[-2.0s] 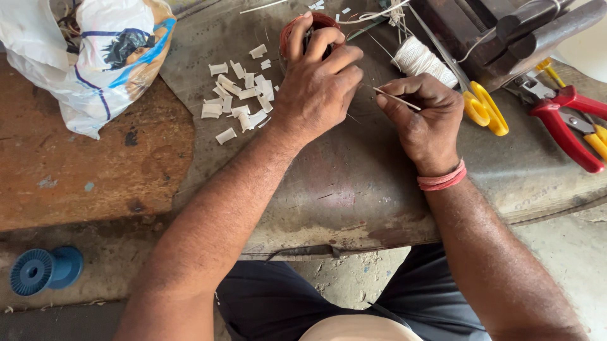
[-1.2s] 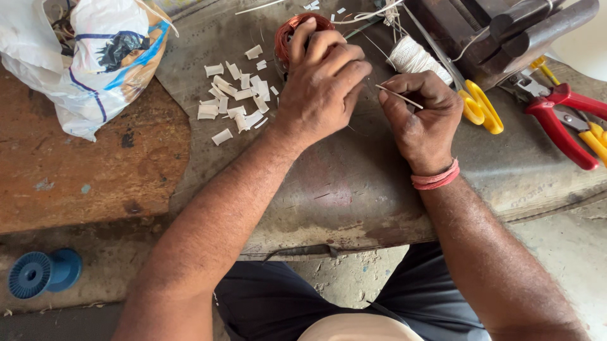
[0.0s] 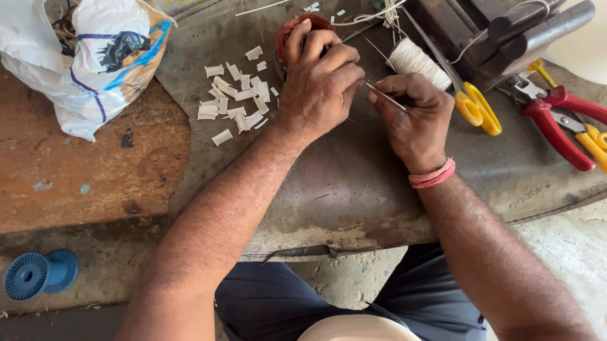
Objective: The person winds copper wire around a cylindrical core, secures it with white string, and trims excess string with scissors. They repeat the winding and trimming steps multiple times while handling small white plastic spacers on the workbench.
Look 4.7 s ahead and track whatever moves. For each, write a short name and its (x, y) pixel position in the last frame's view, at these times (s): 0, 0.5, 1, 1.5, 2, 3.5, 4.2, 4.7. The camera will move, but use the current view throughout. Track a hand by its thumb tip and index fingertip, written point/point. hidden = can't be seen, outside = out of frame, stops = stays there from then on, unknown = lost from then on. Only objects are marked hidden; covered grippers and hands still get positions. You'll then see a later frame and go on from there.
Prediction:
thin white insulating sleeve: (386, 97) (388, 94) (394, 92) (384, 91) (379, 89) hidden (348, 71) (347, 77)
left hand: (360, 82)/(357, 77) (364, 78)/(362, 74) (359, 78)/(357, 73) (358, 76)/(358, 71) (354, 78)/(352, 75) (362, 83)/(366, 78) (332, 105)/(331, 102) (341, 84)/(343, 68)
right hand: (373, 94)/(382, 92) (375, 91)/(382, 86) (379, 91)/(386, 87) (371, 90)/(377, 86) (366, 90)/(375, 83) (382, 101)/(395, 107) (381, 100)/(388, 104) (356, 125)/(367, 121)

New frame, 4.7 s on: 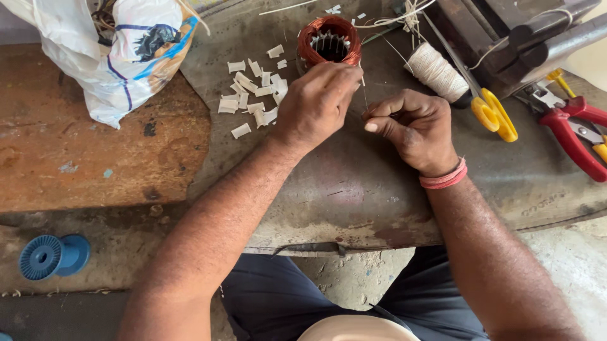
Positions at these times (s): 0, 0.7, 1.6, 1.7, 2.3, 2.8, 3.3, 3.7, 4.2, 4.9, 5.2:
left hand: (356, 84)/(359, 68) (352, 102)/(356, 93) (359, 98)/(386, 62) (361, 96)/(383, 59) (356, 84)/(362, 44) (355, 86)/(366, 45) (354, 83)/(360, 40) (355, 85)/(366, 44) (351, 88)/(367, 45) (362, 97)/(378, 68) (362, 94)/(361, 94)
right hand: (369, 124)/(379, 120) (378, 103)/(386, 101) (379, 94)/(392, 91) (377, 95)/(390, 91) (367, 106)/(383, 94) (379, 93)/(385, 87) (371, 105)/(377, 100) (371, 92)/(374, 91) (377, 94)/(378, 98) (378, 88)/(376, 101) (380, 86)/(376, 103)

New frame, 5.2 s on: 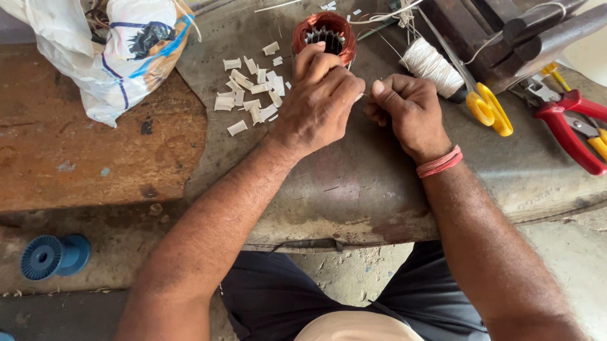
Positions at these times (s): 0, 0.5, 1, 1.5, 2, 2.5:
left hand: (358, 91)/(356, 91) (356, 75)/(360, 65) (351, 98)/(356, 83) (359, 92)/(350, 90) (366, 76)/(354, 76) (358, 94)/(355, 77)
right hand: (376, 83)/(372, 100) (365, 99)/(369, 105) (367, 99)/(373, 103) (368, 94)/(374, 95) (367, 102)/(373, 103) (367, 101)/(373, 103)

